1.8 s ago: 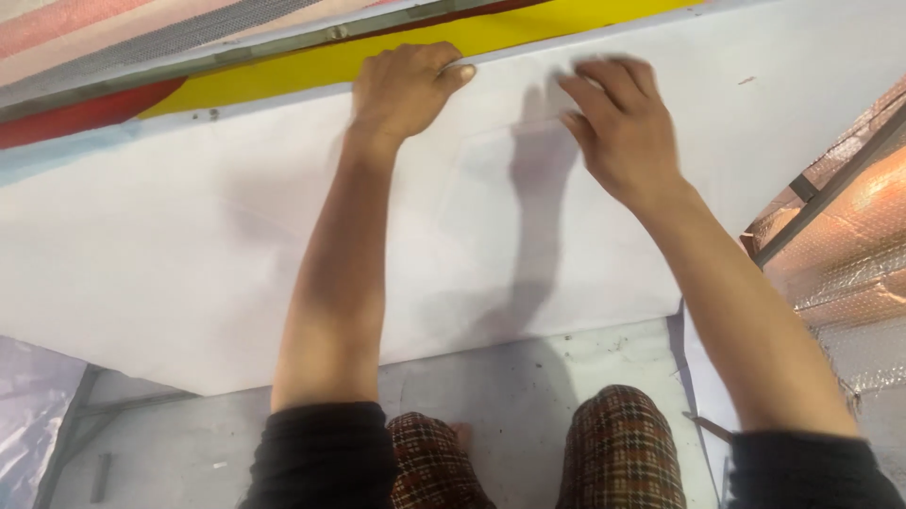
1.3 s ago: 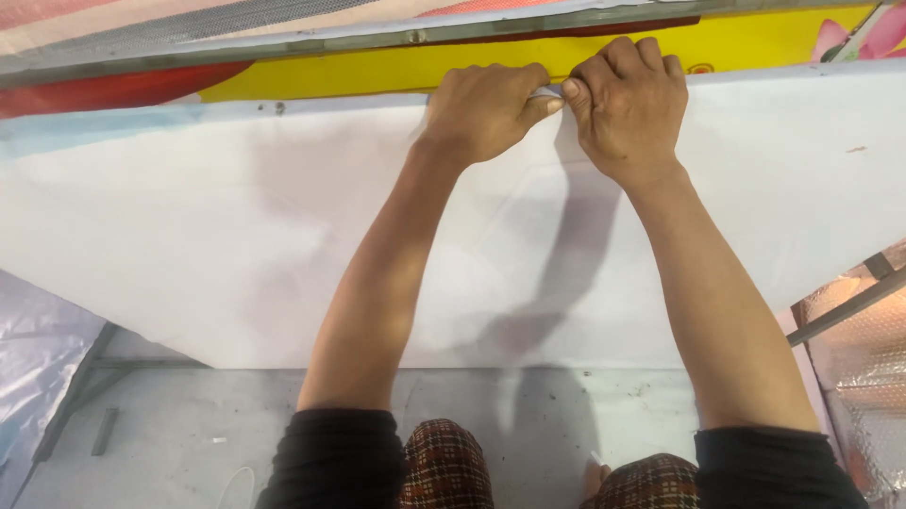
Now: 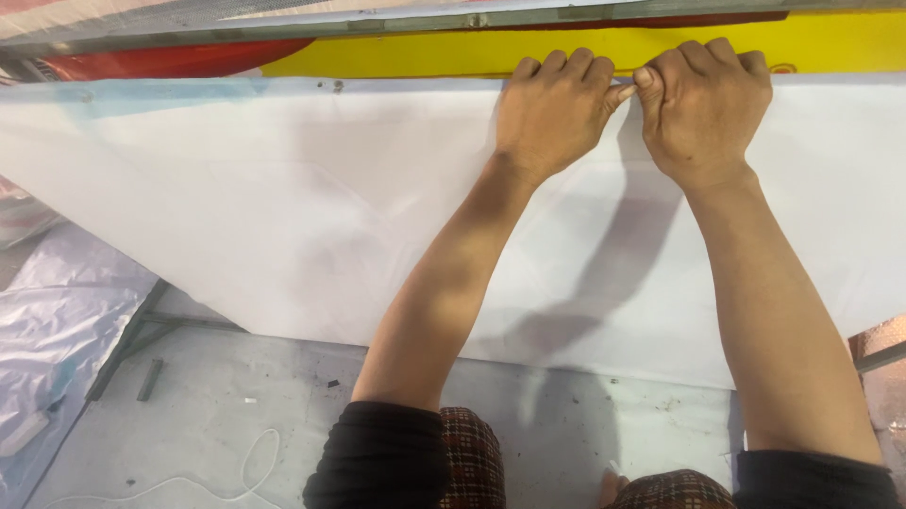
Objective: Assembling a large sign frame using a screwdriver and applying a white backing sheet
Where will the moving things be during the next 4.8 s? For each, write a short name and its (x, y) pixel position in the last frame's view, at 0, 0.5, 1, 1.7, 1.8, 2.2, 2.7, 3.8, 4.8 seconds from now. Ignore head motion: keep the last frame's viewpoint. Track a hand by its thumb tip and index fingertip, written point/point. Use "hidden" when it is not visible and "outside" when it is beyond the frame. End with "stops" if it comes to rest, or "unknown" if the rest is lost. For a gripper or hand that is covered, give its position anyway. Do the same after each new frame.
large white backing sheet: (517, 226) (513, 221) (511, 215) (506, 218) (510, 217) (507, 221) (489, 216) (509, 218) (592, 207)
left hand: (632, 86)/(591, 85) (623, 79)/(579, 85) (506, 98)/(512, 70) (561, 111)/(551, 67) (598, 113)/(575, 75) (624, 86)/(578, 85) (458, 108)/(436, 79) (594, 89)/(534, 87) (691, 74)/(621, 82)
right hand: (638, 63)/(661, 87) (633, 90)/(697, 101) (630, 74)/(687, 97) (632, 76)/(688, 95) (641, 69)/(690, 96) (646, 61)/(688, 93) (649, 67)/(690, 95) (643, 67)/(694, 96) (787, 49)/(808, 90)

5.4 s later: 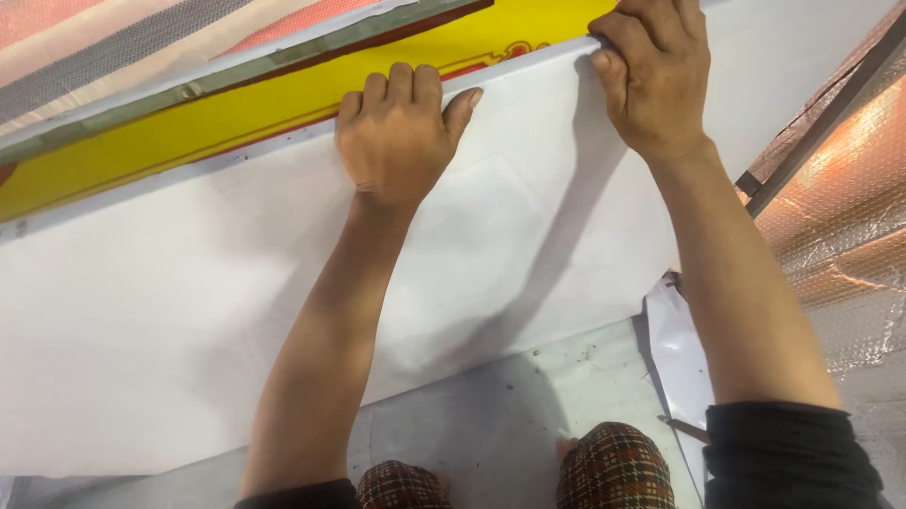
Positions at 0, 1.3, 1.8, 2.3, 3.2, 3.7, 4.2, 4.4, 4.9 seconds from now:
large white backing sheet: (425, 247) (407, 250) (431, 238) (446, 242) (435, 243) (432, 242) (430, 248) (418, 251) (416, 253)
left hand: (477, 91)/(419, 101) (471, 82)/(414, 100) (510, 80)/(470, 78) (517, 72)/(464, 89) (526, 68)/(476, 81) (485, 105)/(476, 73) (505, 82)/(467, 82) (431, 101)/(415, 67) (431, 105)/(386, 118)
right hand: (601, 54)/(597, 24) (514, 24)/(537, 59) (516, 20)/(536, 60) (637, 17)/(643, 28) (564, 15)/(585, 53) (566, 12)/(586, 55) (564, 11)/(587, 49) (567, 8)/(592, 54) (582, 10)/(605, 53)

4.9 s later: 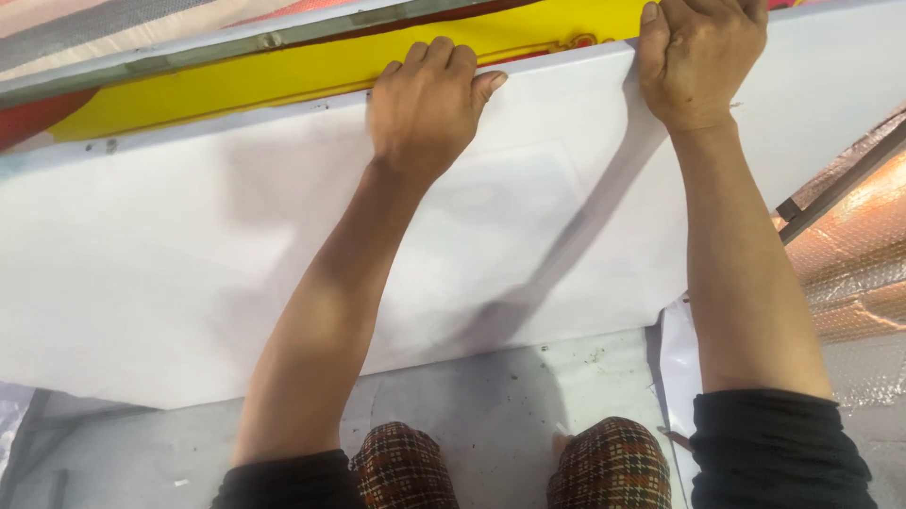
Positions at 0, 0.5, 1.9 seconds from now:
large white backing sheet: (460, 219) (453, 218) (406, 229)
left hand: (502, 75)/(455, 83) (441, 94)/(404, 92) (416, 110)/(377, 92)
right hand: (659, 2)/(673, 49) outside/(654, 5) (460, 44)/(498, 78)

